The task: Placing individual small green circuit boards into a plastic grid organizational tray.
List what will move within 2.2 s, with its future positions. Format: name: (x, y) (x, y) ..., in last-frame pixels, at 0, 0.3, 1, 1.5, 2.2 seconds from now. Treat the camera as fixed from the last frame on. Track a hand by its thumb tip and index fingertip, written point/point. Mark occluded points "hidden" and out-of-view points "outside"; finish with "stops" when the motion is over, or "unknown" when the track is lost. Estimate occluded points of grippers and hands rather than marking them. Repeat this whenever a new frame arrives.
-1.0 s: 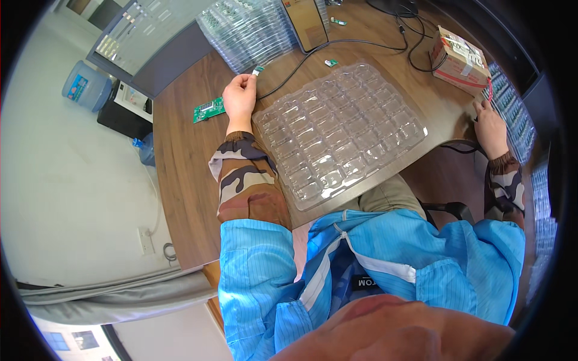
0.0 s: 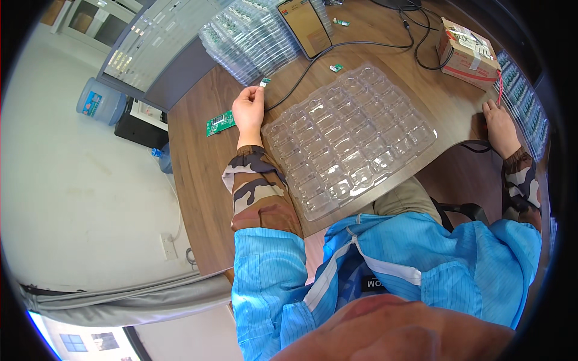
small green circuit board with white connector: (265, 81) (265, 82) (266, 90) stops
right hand: (492, 124)/(488, 111) (493, 122)/(488, 113) (495, 128)/(490, 117) (404, 55)/(399, 37) (312, 43)/(313, 24)

